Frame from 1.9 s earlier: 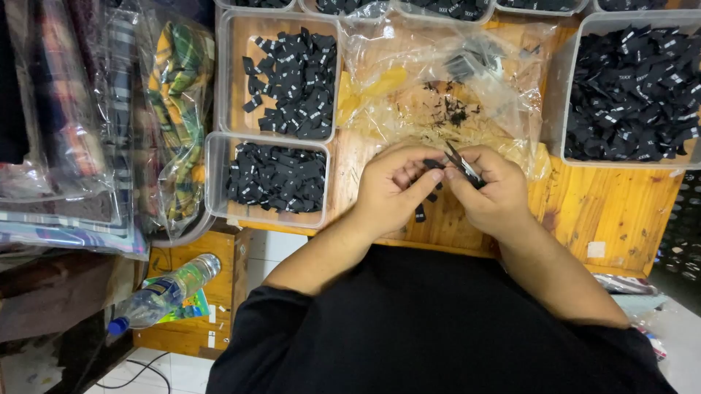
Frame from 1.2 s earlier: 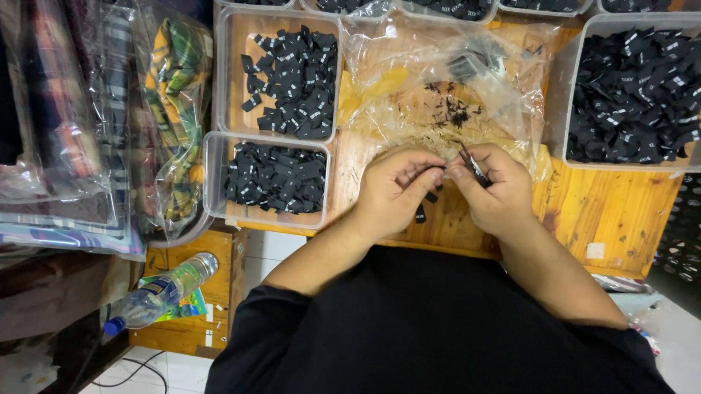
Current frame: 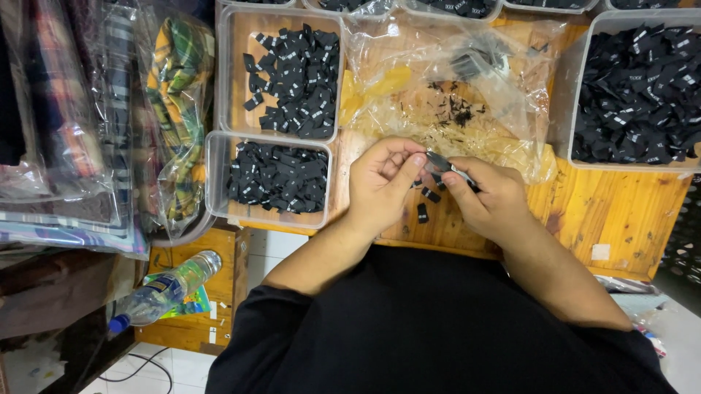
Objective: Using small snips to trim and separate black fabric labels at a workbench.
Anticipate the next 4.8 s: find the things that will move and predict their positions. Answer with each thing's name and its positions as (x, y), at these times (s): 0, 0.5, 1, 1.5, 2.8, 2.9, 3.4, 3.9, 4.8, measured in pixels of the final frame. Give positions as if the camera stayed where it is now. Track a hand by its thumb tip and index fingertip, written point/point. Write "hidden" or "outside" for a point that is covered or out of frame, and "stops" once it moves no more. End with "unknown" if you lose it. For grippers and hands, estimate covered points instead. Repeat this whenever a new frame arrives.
small black thread snips: (452, 171) (453, 171) (464, 162) (470, 167) (477, 175) (475, 174) (481, 168) (496, 162) (463, 164)
black fabric label: (424, 155) (424, 157) (421, 152) (330, 142) hidden hidden hidden hidden hidden
black fabric label: hidden hidden (409, 185) (409, 185) (429, 189) (439, 182) (450, 174) (457, 153) (437, 145)
left hand: (420, 156)/(422, 147) (421, 158)/(423, 147) (412, 152)/(420, 138) (335, 151)/(326, 135) (428, 194)/(431, 190) (431, 182)/(437, 176) (442, 177)/(447, 168) (451, 153)/(455, 145) (436, 146)/(440, 143)
right hand: (446, 172)/(441, 169) (446, 170)/(442, 167) (460, 159)/(450, 155) (465, 165)/(454, 158) (456, 179)/(457, 161) (455, 178)/(455, 162) (462, 169)/(462, 161) (476, 161)/(472, 155) (458, 161)/(450, 162)

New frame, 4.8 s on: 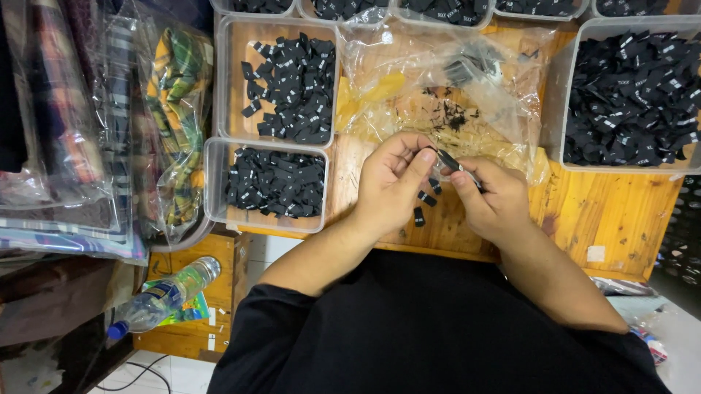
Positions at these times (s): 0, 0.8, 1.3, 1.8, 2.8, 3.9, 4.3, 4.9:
small black thread snips: (458, 169) (458, 168) (463, 165) (457, 166) (458, 167) (458, 170) (474, 157) (458, 168)
right hand: (452, 166)/(445, 167) (452, 164)/(446, 168) (463, 160)/(450, 167) (453, 162)/(445, 165) (453, 162)/(445, 166) (453, 166)/(447, 170) (479, 156)/(461, 163) (454, 164)/(446, 167)

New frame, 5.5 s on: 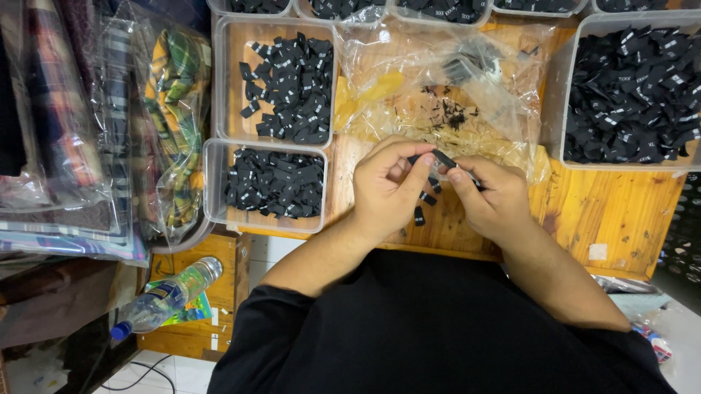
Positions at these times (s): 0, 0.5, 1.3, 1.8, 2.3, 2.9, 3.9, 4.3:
small black thread snips: (455, 166) (456, 167) (456, 166) (472, 149) (475, 150) (466, 150) (450, 166) (450, 166)
black fabric label: (416, 159) (417, 159) (419, 158) (431, 145) (428, 145) (424, 151) stops
left hand: (431, 156)/(436, 149) (432, 155)/(437, 148) (432, 154)/(437, 145) (411, 155)/(431, 137) (428, 147)/(428, 138) (425, 150)/(425, 139) (427, 156)/(421, 151) (429, 157)/(421, 152)
right hand: (450, 161)/(442, 166) (450, 160)/(443, 167) (454, 158)/(442, 168) (486, 151)/(459, 156) (483, 156)/(459, 158) (473, 159)/(452, 158) (444, 160)/(436, 168) (444, 159)/(435, 168)

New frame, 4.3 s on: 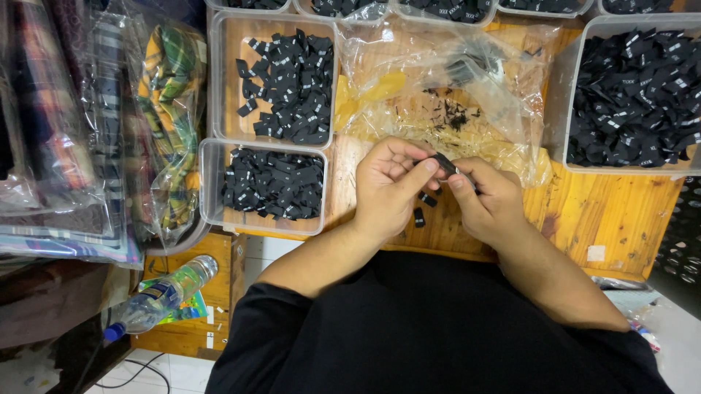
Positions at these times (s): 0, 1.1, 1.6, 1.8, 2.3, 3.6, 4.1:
left hand: (432, 161)/(424, 156) (433, 164)/(421, 145) (436, 166)/(422, 145) (437, 166)/(423, 145) (430, 162)/(418, 145) (424, 159)/(409, 133) (423, 157)/(404, 131)
right hand: (448, 164)/(438, 172) (449, 166)/(441, 174) (448, 168)/(441, 175) (449, 167)/(440, 175) (464, 163)/(449, 172) (444, 168)/(439, 176) (446, 168)/(439, 176)

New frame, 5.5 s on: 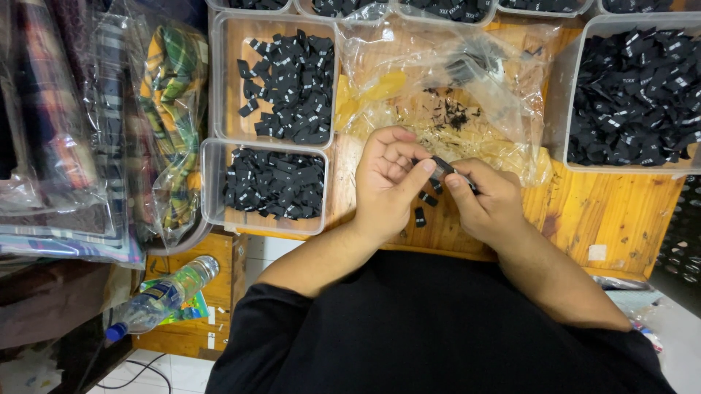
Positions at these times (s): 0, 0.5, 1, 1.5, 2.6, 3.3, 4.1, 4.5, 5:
small black thread snips: (453, 173) (455, 173) (457, 169) (454, 174) (455, 174) (452, 172) (471, 175) (474, 168) (480, 175)
black fabric label: (425, 160) (427, 162) (425, 159) (427, 163) (427, 163) (420, 153) (435, 169) (436, 170) (434, 181)
left hand: (432, 164)/(410, 137) (434, 166)/(412, 139) (429, 162)/(408, 137) (431, 166)/(410, 140) (431, 166)/(411, 140) (423, 157)/(413, 136) (446, 170)/(436, 150) (446, 173)/(439, 152) (449, 186)/(440, 170)
right hand: (448, 166)/(442, 175) (447, 170)/(442, 176) (452, 165)/(443, 173) (445, 169)/(441, 176) (448, 168)/(442, 177) (444, 170)/(439, 175) (459, 177)/(451, 161) (473, 174)/(469, 142) (474, 177)/(473, 147)

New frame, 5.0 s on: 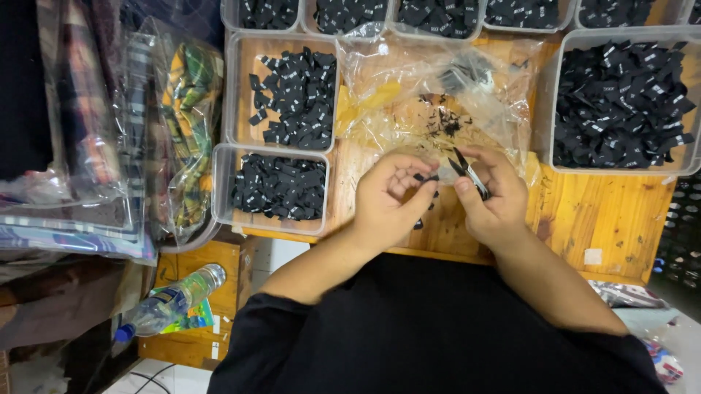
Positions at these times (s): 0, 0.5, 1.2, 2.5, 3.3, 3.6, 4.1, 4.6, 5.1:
black fabric label: (425, 177) (405, 163) (398, 163) (533, 19) hidden hidden hidden hidden hidden
black fabric label: (418, 224) (418, 224) (418, 224) (418, 224) (407, 217) (397, 214) (422, 192) (427, 186) (438, 168)
left hand: (439, 182)/(430, 167) (396, 169)/(400, 159) (391, 172)/(394, 156) (538, 21)/outside (417, 231)/(418, 224) (414, 213)/(417, 212) (423, 203)/(423, 186) (431, 194)/(429, 181) (438, 176)/(439, 144)
right hand: (463, 175)/(462, 148) (469, 180)/(471, 153) (467, 176)/(471, 151) (442, 181)/(452, 150) (443, 186)/(452, 166) (445, 183)/(455, 161) (448, 187)/(454, 166) (464, 184)/(461, 164) (452, 175)/(452, 165)

